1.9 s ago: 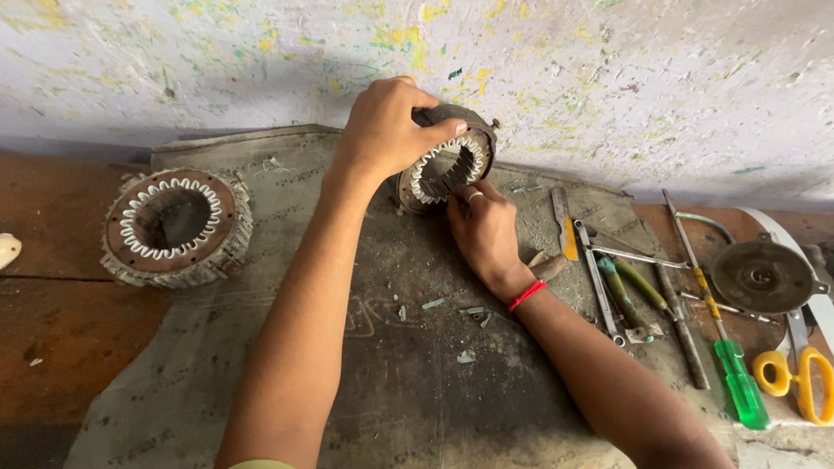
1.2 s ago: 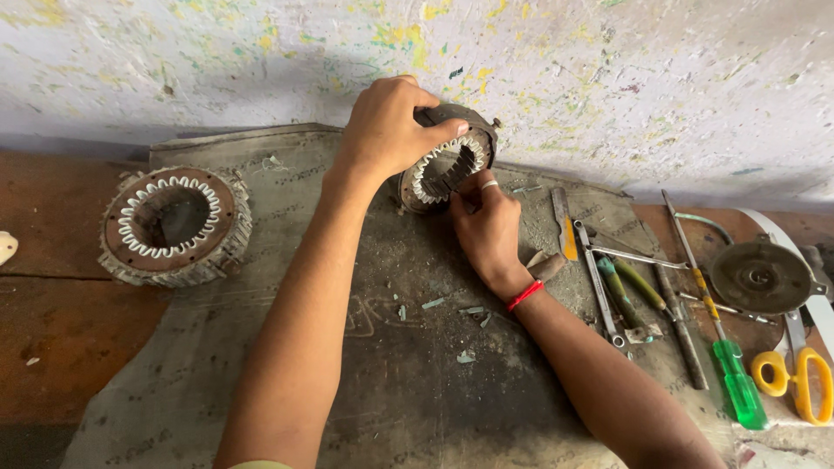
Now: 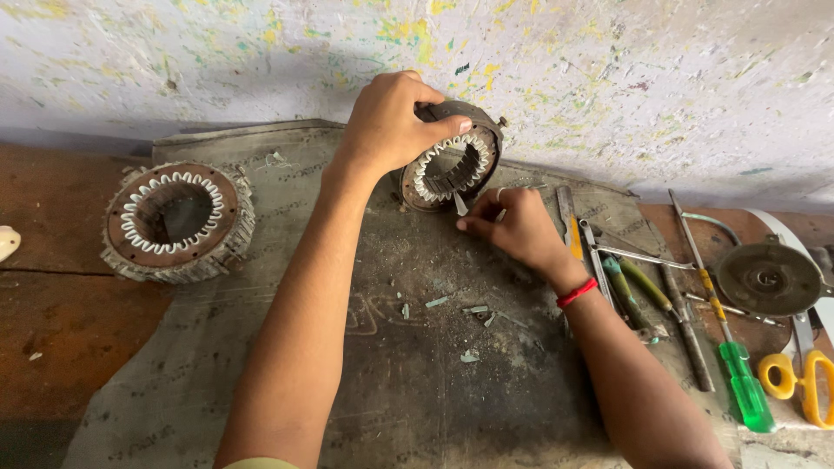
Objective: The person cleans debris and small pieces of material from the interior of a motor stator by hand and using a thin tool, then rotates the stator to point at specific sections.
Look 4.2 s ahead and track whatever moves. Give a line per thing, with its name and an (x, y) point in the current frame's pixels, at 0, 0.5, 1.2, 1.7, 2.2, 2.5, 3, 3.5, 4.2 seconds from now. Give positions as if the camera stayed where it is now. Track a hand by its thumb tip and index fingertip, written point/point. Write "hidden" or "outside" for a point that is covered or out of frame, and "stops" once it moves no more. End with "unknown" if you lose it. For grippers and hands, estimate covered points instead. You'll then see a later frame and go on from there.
motor stator in dark round housing: (451, 155) (450, 157) (450, 157) (450, 156) (450, 157) (451, 157) (452, 165) (460, 184) (462, 189)
left hand: (470, 130)/(441, 98) (470, 132)/(441, 99) (470, 132)/(441, 100) (470, 133)/(440, 100) (470, 133)/(442, 101) (471, 135)/(439, 102) (478, 152)/(448, 131) (491, 136)/(455, 111) (461, 196)/(477, 152)
right hand: (463, 224)/(476, 218) (471, 217)/(476, 209) (468, 208)/(471, 204) (460, 201)/(472, 199) (459, 200)/(472, 198) (459, 200)/(473, 199) (488, 179)/(505, 174) (455, 233)/(477, 160) (495, 216)/(494, 166)

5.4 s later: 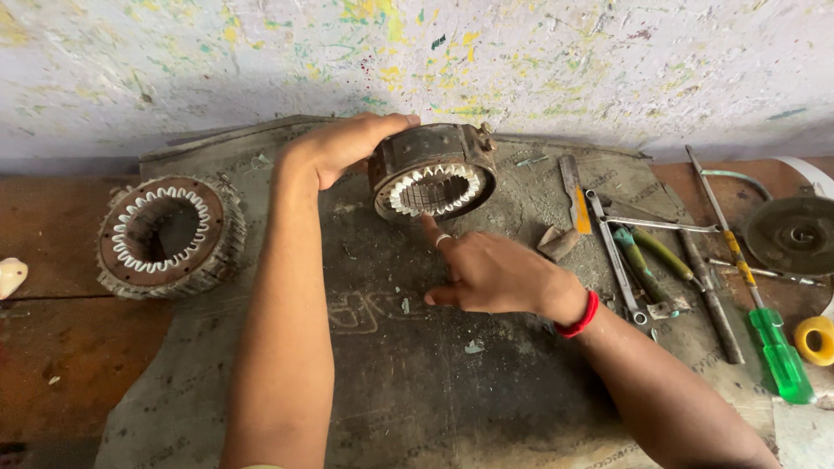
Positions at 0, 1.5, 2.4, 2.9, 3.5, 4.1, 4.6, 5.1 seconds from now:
left hand: (414, 121)/(425, 145) (411, 125)/(417, 139) (410, 127)/(416, 142) (411, 126)/(401, 128) (412, 125)/(409, 130) (408, 128)/(389, 126) (410, 125)/(409, 130) (411, 125)/(403, 128)
right hand: (427, 300)/(421, 210) (450, 305)/(429, 211) (442, 310)/(427, 215) (445, 307)/(427, 213) (437, 303)/(428, 209) (436, 304)/(433, 206) (431, 316)/(424, 213) (434, 310)/(427, 205)

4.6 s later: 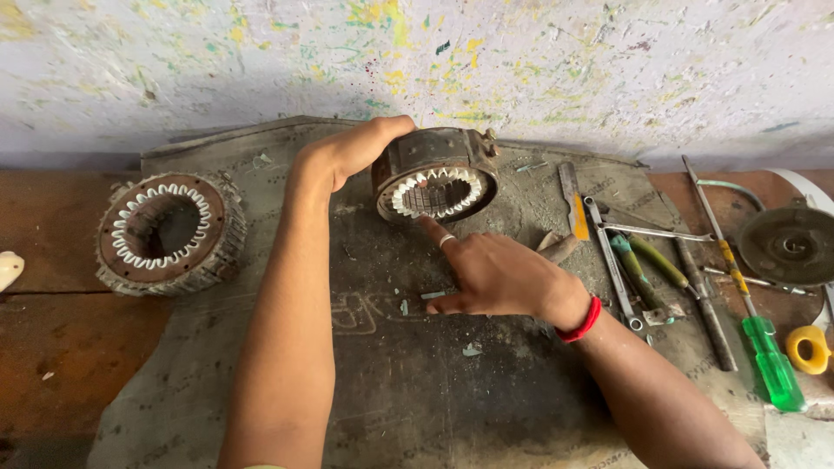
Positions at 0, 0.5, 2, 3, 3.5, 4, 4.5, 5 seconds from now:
right hand: (432, 315)/(426, 213) (435, 309)/(430, 205) (440, 296)/(420, 211) (444, 303)/(425, 206) (439, 319)/(421, 217) (440, 309)/(426, 209) (445, 309)/(425, 205) (437, 310)/(427, 207)

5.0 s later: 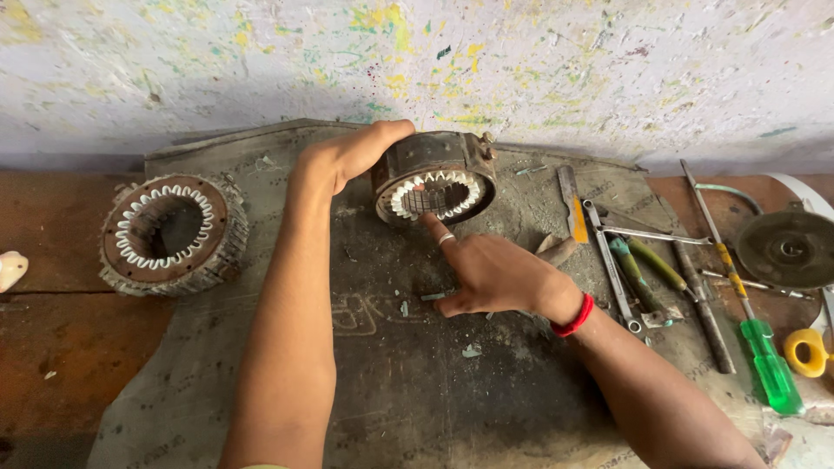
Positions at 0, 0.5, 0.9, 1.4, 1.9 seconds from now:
left hand: (415, 134)/(410, 148) (412, 131)/(403, 131) stops

